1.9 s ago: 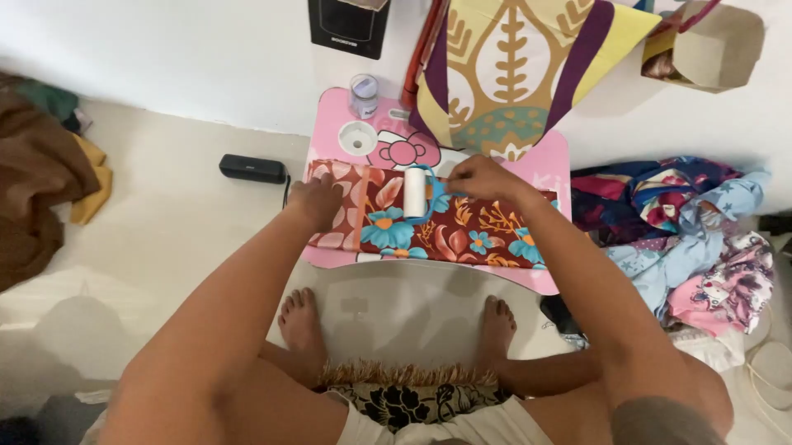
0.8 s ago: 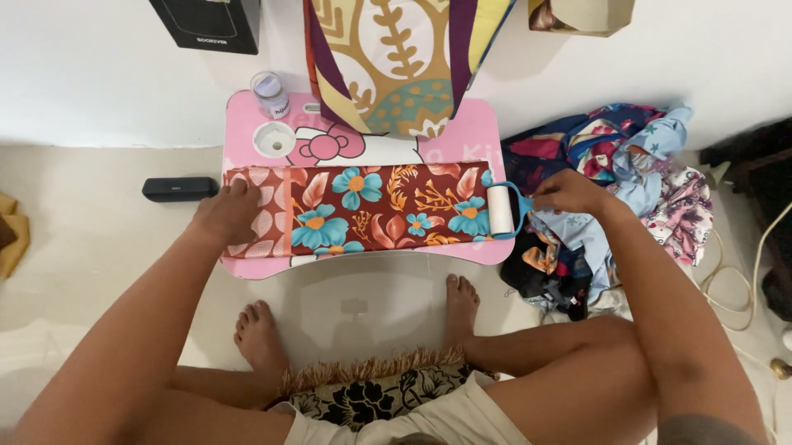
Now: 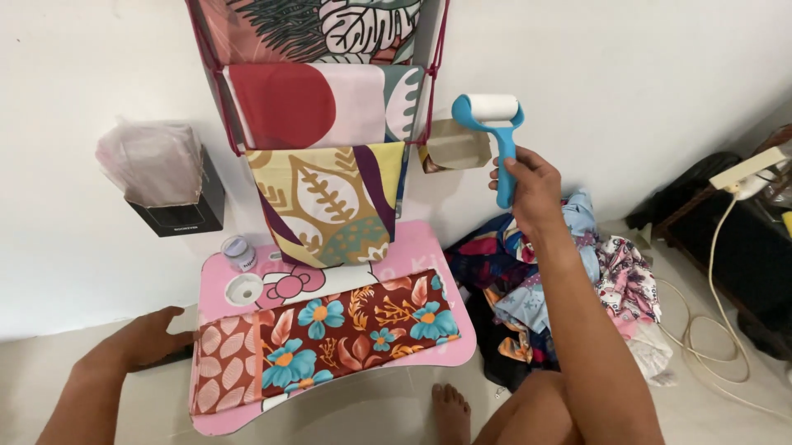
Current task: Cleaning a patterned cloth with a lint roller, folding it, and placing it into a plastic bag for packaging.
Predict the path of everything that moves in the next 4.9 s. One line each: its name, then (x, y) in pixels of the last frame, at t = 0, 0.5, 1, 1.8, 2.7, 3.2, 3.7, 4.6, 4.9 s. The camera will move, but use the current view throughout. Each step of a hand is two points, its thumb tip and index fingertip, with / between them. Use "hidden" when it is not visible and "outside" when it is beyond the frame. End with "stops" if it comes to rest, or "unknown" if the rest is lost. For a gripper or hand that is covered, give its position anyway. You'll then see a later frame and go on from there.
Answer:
blue lint roller: (496, 129) (469, 160) (464, 162) (458, 156) stops
maroon floral patterned cloth: (328, 339) (328, 339) (328, 339) (339, 312) (328, 320) (328, 320) (333, 325) (331, 322) (325, 310)
left hand: (197, 336)/(179, 315) (191, 335)/(173, 318) (196, 339)/(180, 317) (229, 369)/(214, 354) (219, 375)/(197, 376) (209, 382)/(202, 384) (231, 330)/(228, 305) (222, 321)/(227, 311) (197, 316)/(198, 306)
right hand: (510, 163)/(505, 149) (477, 182)/(478, 173) (478, 187)/(483, 176) (537, 206)/(553, 190) (409, 325)/(421, 302) (409, 326)/(419, 305) (416, 285)/(414, 258) (423, 280)/(420, 277) (431, 266)/(425, 259)

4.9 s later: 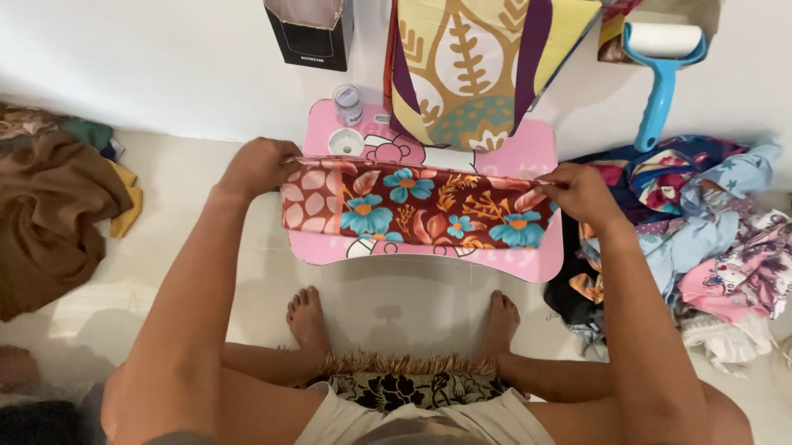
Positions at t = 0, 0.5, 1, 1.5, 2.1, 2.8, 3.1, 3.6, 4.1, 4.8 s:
maroon floral patterned cloth: (417, 203) (415, 181) (415, 199) (412, 210) (411, 209) (415, 205) (415, 209) (418, 205) (419, 207) (439, 214)
left hand: (295, 167)/(296, 157) (293, 204)/(294, 202) (301, 221)/(292, 219) (302, 228)/(290, 233) (297, 227)/(288, 232) (307, 192)/(298, 196) (313, 199)/(306, 203) (424, 268)/(423, 223) (423, 265)/(422, 218) (403, 255)/(404, 248)
right hand: (544, 193)/(539, 183) (524, 226)/(518, 222) (521, 245)/(517, 228) (380, 258)/(393, 233) (358, 255)/(381, 222) (313, 238)/(333, 188) (315, 204)/(327, 163) (316, 194)/(319, 170) (317, 175)/(318, 164) (463, 213)/(474, 209)

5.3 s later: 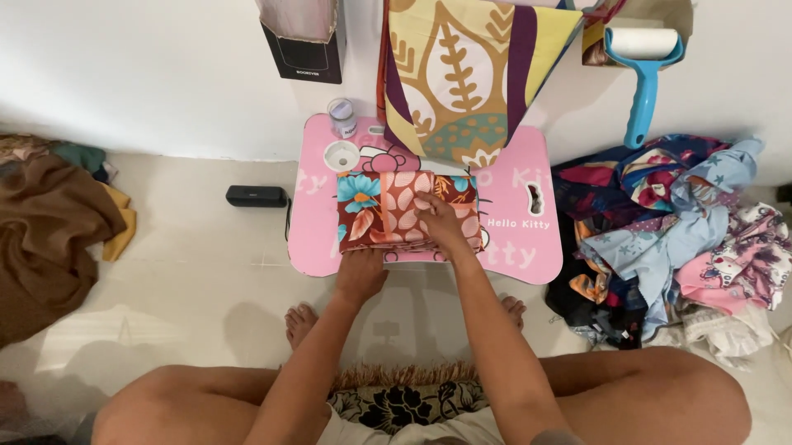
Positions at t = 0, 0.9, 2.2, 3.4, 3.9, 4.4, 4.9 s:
left hand: (385, 270)/(378, 252) (381, 263)/(384, 251) (379, 269)/(395, 244) (370, 281)/(390, 260) (374, 253)/(367, 223) (389, 228)/(380, 199) (383, 216)/(379, 186)
right hand: (417, 215)/(418, 194) (455, 217)/(453, 188) (460, 221)/(459, 195) (462, 229)/(467, 211) (467, 227)/(477, 210) (389, 218)/(399, 192) (398, 211)/(408, 183)

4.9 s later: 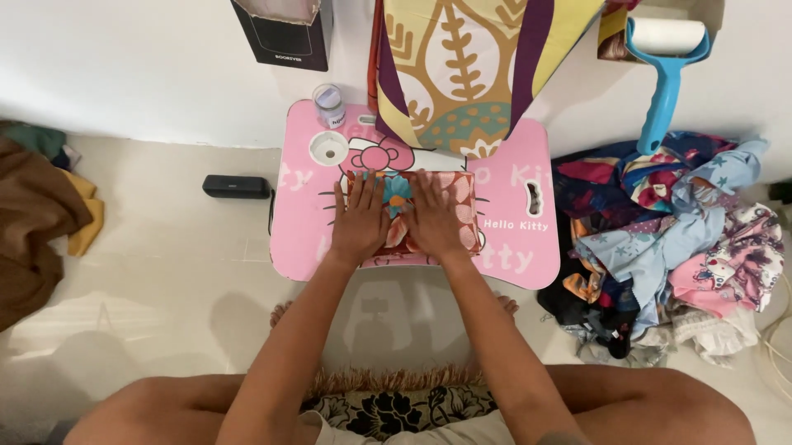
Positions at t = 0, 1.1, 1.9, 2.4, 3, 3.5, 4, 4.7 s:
blue lint roller: (667, 58) (667, 58) (670, 64) (581, 101) (391, 222) (454, 209) (439, 205) (398, 184)
left hand: (386, 210)/(382, 178) (384, 208)/(373, 178) (362, 219)/(348, 181) (341, 240)/(329, 223) (334, 264)/(346, 240) (340, 248)/(352, 224) (340, 241)/(351, 219) (341, 235)/(356, 208)
right hand: (402, 205)/(413, 175) (492, 233)/(494, 199) (654, 123)/(664, 106) (627, 139)/(629, 132) (428, 224)/(424, 215) (494, 215)/(492, 204) (479, 208)/(477, 200) (433, 178)/(432, 172)

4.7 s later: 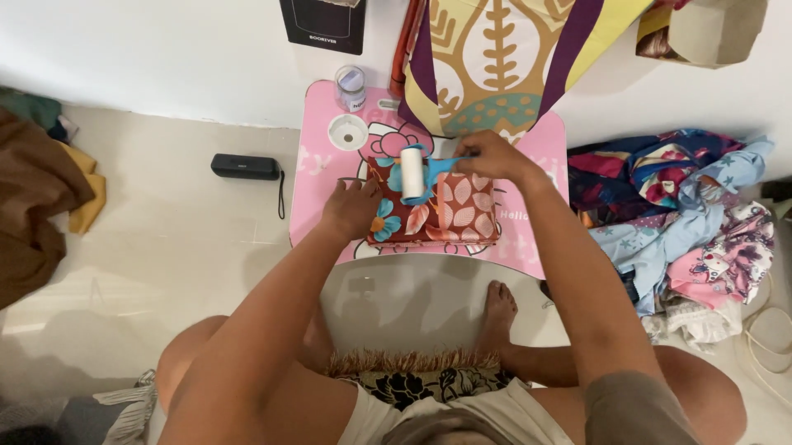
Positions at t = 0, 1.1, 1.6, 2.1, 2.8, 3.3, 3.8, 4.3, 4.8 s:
blue lint roller: (424, 171) (404, 164) (412, 215) (495, 227) (472, 217) (414, 193) (491, 198) (437, 179) (489, 185)
left hand: (362, 219)/(377, 193) (380, 277)/(406, 246) (361, 259)/(379, 234) (359, 256)/(375, 237) (368, 233)/(372, 232) (364, 218)/(370, 216) (363, 214)/(370, 209) (359, 208)/(373, 186) (378, 226)/(387, 213)
right hand: (459, 167)/(457, 161) (403, 180)/(412, 178) (445, 217)/(441, 211) (527, 230)/(527, 225) (502, 220)/(504, 215) (444, 194)/(443, 186) (520, 198)/(521, 194) (465, 178)/(464, 170) (510, 207)/(510, 206)

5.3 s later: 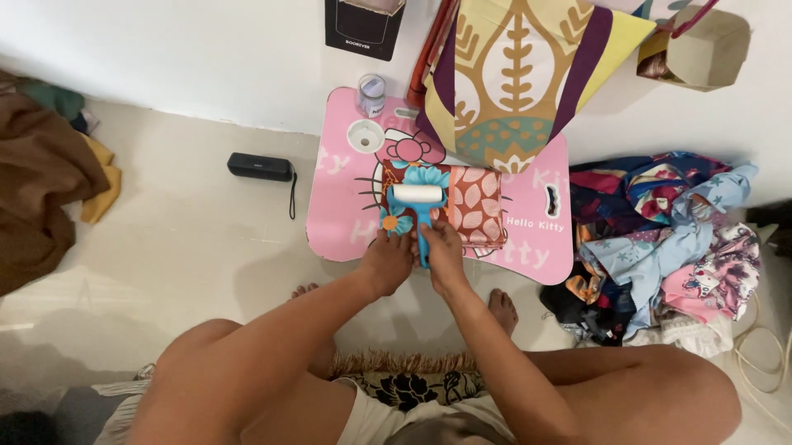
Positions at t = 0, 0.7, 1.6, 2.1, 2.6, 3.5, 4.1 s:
blue lint roller: (420, 204) (423, 226) (450, 197) (465, 234) (476, 204) (489, 230) (432, 183)
left hand: (391, 266)/(402, 250) (368, 250)/(373, 243) (377, 246)/(383, 234) (379, 249)/(383, 232) (378, 248)/(382, 232) (370, 236)/(371, 232) (369, 218)/(378, 189)
right hand: (423, 222)/(426, 222) (434, 248)/(437, 249) (455, 212)/(457, 217) (475, 255)/(474, 259) (484, 223)/(487, 225) (515, 232)/(520, 229) (455, 185)/(461, 179)

